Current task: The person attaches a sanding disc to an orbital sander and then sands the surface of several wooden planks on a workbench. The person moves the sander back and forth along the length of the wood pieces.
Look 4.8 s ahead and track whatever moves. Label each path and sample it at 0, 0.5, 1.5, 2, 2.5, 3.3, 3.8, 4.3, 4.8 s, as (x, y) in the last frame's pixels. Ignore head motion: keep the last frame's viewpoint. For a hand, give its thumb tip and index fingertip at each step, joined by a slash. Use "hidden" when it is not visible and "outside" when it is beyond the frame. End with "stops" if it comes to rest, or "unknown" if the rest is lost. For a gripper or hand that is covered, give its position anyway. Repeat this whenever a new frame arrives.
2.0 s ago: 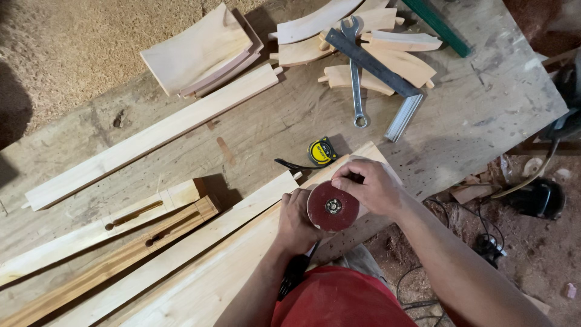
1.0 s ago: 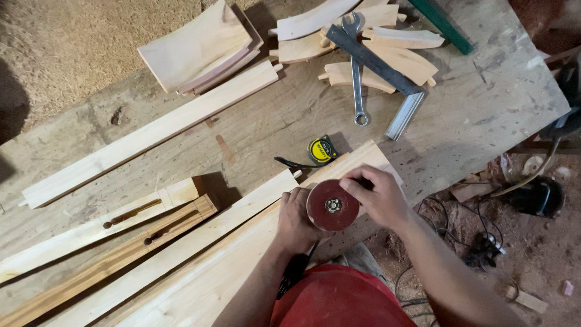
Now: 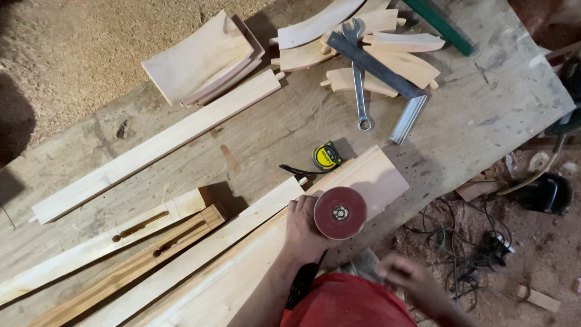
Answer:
angle grinder with red sanding disc: (324, 236) (323, 235) (363, 219) (377, 297) (338, 301) outside outside outside outside
left hand: (342, 238)/(330, 201) (341, 237)/(327, 198) (336, 267)/(321, 264) (289, 257)/(295, 244) (260, 280)/(262, 271) outside outside/(154, 304) outside outside
right hand: (379, 266)/(377, 267) (334, 184)/(335, 180) (355, 229)/(342, 216) outside/(389, 260) outside/(359, 267) outside/(208, 317) outside/(223, 323) outside outside

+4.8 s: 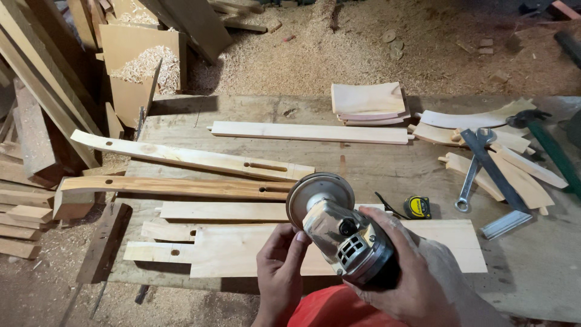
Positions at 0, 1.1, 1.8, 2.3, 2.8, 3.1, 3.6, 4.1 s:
angle grinder with red sanding disc: (350, 243) (350, 251) (351, 251) (407, 234) (383, 239) (393, 257) (397, 270) (401, 267)
left hand: (302, 238)/(307, 231) (298, 217)/(319, 204) (297, 215)/(321, 203) (403, 253)/(401, 237) (407, 238)/(389, 199) (416, 269)/(401, 228) (417, 286)/(404, 242) (411, 282)/(399, 240)
right hand: (352, 284)/(368, 208) (361, 296)/(371, 213) (355, 293)/(368, 209) (438, 218)/(410, 262) (446, 240)/(467, 203) (423, 258)/(422, 231) (427, 274)/(437, 248) (427, 267)/(442, 242)

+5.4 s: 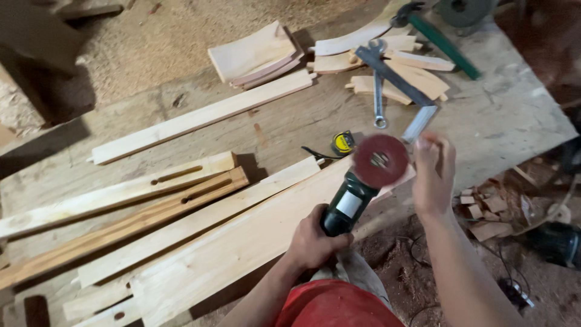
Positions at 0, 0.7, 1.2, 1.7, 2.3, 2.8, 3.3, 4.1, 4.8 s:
angle grinder with red sanding disc: (350, 200) (395, 193) (409, 162) (412, 144) (405, 152) (331, 181) (312, 206) (308, 203) (307, 202)
left hand: (346, 240)/(331, 214) (358, 239)/(368, 234) (375, 213)/(383, 206) (391, 197)/(395, 190) (388, 193)/(385, 186) (335, 212)/(319, 187) (306, 233)/(293, 203) (312, 218)/(301, 179) (312, 217)/(301, 178)
right hand: (422, 142)/(418, 139) (423, 169)/(397, 164) (424, 137)/(404, 142) (424, 118)/(406, 127) (416, 125)/(394, 138) (378, 183)/(369, 176) (379, 170)/(357, 180) (363, 158)/(344, 172) (358, 160)/(340, 170)

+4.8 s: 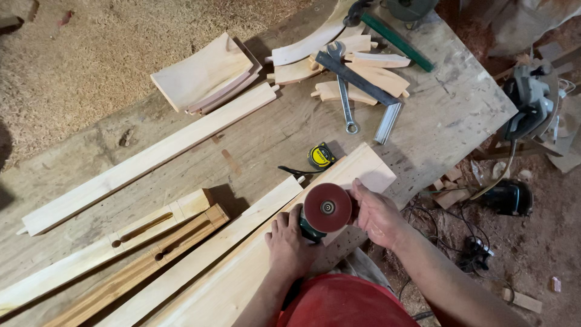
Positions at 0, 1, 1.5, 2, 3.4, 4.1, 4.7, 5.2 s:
angle grinder with red sanding disc: (311, 230) (311, 230) (308, 235) (315, 237) (327, 237) (327, 239) (324, 236) (321, 234)
left hand: (320, 245)/(299, 204) (320, 245)/(299, 204) (328, 243)/(307, 200) (336, 241)/(310, 205) (342, 237)/(327, 193) (338, 230)/(342, 210) (345, 237)/(319, 188) (340, 234)/(323, 204)
right hand: (359, 180)/(338, 190) (358, 186)/(339, 190) (348, 201)/(342, 201) (332, 187)/(330, 193) (349, 199)/(342, 193) (354, 196)/(350, 191) (355, 185)/(350, 179) (355, 259)/(358, 260)

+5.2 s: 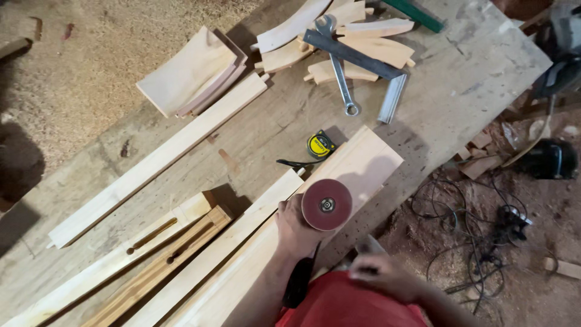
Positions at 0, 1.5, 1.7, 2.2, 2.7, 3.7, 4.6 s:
angle grinder with red sanding disc: (314, 231) (318, 233) (318, 233) (322, 231) (327, 216) (374, 174) (380, 173)
left hand: (334, 230)/(316, 199) (337, 230)/(312, 199) (336, 233)/(313, 201) (336, 231)/(314, 201) (332, 221)/(316, 205) (366, 226)/(371, 227) (379, 231)/(381, 226)
right hand: (346, 259)/(350, 258) (350, 208)/(350, 177) (330, 205)/(329, 189) (328, 225)/(331, 192) (333, 186)/(334, 198) (378, 144)/(359, 149) (383, 145)/(366, 149)

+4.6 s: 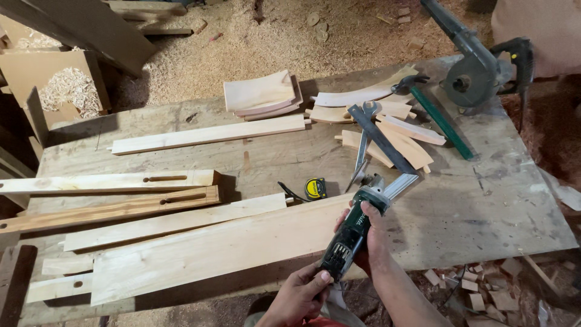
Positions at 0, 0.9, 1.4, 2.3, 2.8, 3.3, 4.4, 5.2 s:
angle grinder with red sanding disc: (354, 227) (390, 236) (372, 245) (291, 244) (362, 246) (342, 242) (361, 236) (359, 236)
left hand: (326, 274)/(333, 274) (250, 264)/(247, 251) (208, 238)/(195, 228) (204, 237)/(201, 227) (203, 239)/(199, 231) (202, 240)/(198, 235) (204, 238)/(198, 237) (209, 217)/(207, 213)
right hand: (365, 203)/(354, 202) (373, 242)/(385, 223) (353, 242)/(374, 222) (266, 251)/(288, 225) (342, 242)/(365, 228) (321, 238)/(346, 227) (341, 227)/(365, 219) (337, 226)/(363, 228)

